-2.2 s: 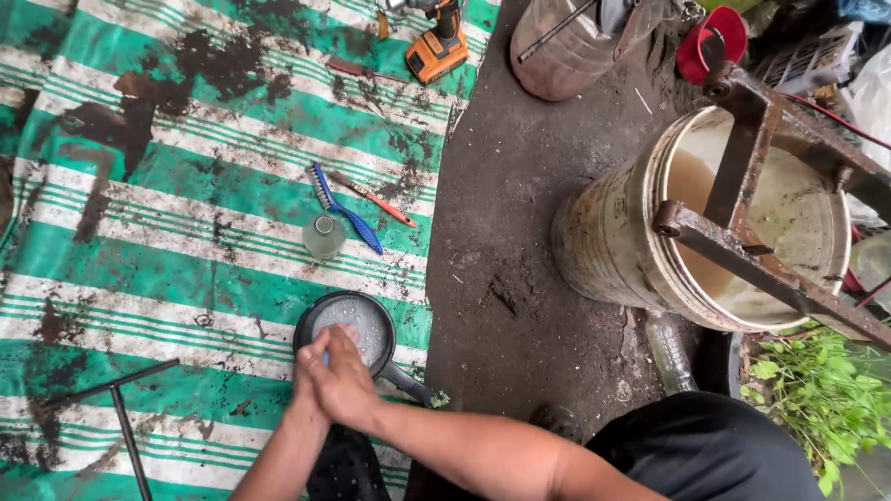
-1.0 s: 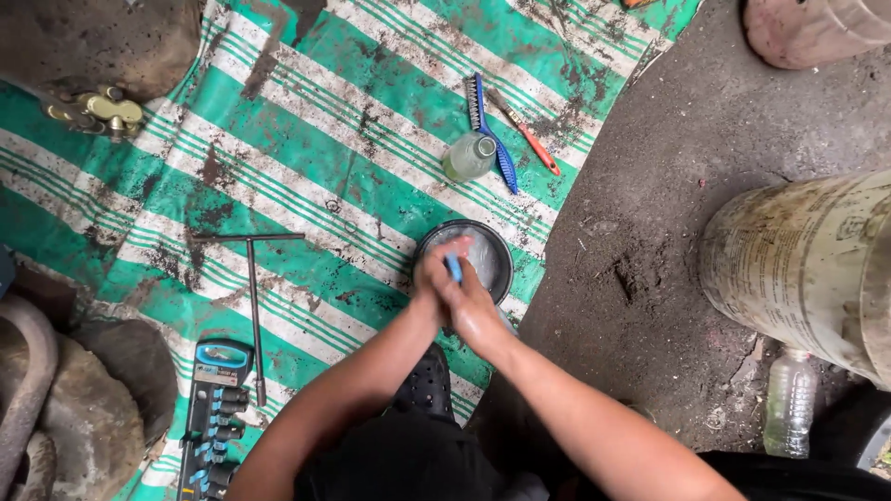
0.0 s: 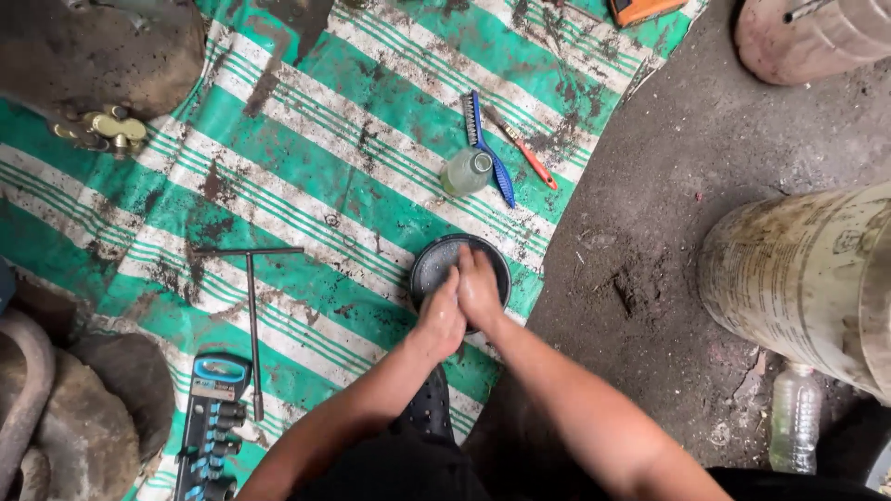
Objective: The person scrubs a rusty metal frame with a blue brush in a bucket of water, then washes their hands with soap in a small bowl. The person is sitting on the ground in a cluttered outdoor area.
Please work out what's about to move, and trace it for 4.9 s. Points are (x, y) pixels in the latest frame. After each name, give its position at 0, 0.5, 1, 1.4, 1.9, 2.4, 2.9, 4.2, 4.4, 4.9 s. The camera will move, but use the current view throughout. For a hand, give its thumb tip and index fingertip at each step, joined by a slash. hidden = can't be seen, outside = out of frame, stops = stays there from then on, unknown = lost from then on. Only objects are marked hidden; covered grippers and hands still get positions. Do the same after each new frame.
left hand: (444, 269)/(451, 284) (446, 263)/(464, 272) (461, 260)/(467, 264) (462, 262)/(470, 274) (447, 263)/(469, 273) (460, 268)/(473, 266) (459, 266)/(476, 271) (437, 260)/(451, 274) (439, 253)/(454, 271) (462, 267)/(472, 267)
right hand: (454, 245)/(464, 250) (451, 289)/(461, 284) (442, 268)/(456, 255) (455, 247)/(456, 253) (455, 279)/(465, 278) (441, 271)/(458, 256) (462, 251)/(473, 257) (453, 247)/(461, 254) (466, 263)/(477, 257) (458, 260)/(464, 252)

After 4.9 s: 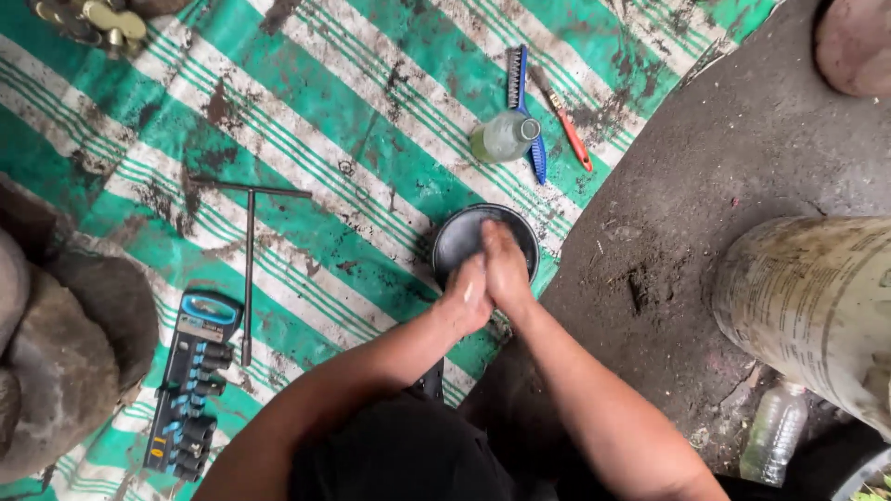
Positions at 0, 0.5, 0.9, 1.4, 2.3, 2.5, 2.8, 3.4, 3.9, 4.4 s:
left hand: (477, 237)/(487, 239) (479, 227)/(491, 235) (475, 223)/(484, 242) (493, 232)/(492, 238) (485, 242)/(458, 240) (476, 230)/(447, 231) (468, 222)/(456, 228) (462, 223)/(480, 244) (474, 250)/(484, 271) (468, 223)/(476, 242)
right hand: (482, 231)/(486, 223) (467, 230)/(480, 223) (480, 226)/(488, 235) (486, 236)/(480, 237) (456, 249)/(452, 252) (476, 223)/(474, 229) (479, 211)/(467, 222) (469, 252)/(473, 247) (488, 219)/(488, 214) (470, 237)/(489, 233)

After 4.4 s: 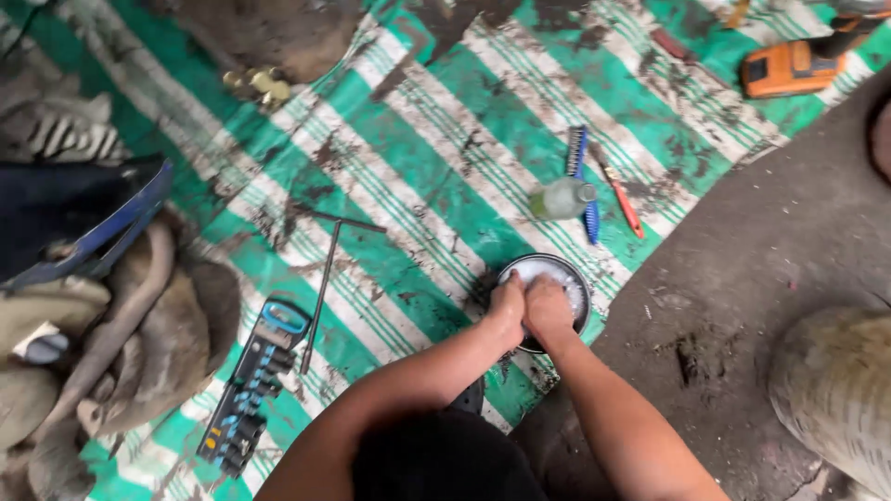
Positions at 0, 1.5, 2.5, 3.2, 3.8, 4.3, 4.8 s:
left hand: (522, 274)/(526, 293) (540, 259)/(555, 266) (557, 273)/(570, 277) (539, 308)/(551, 305) unknown
right hand: (521, 288)/(538, 288) (550, 270)/(532, 283) (528, 282)/(526, 277) (551, 279)/(540, 292) unknown

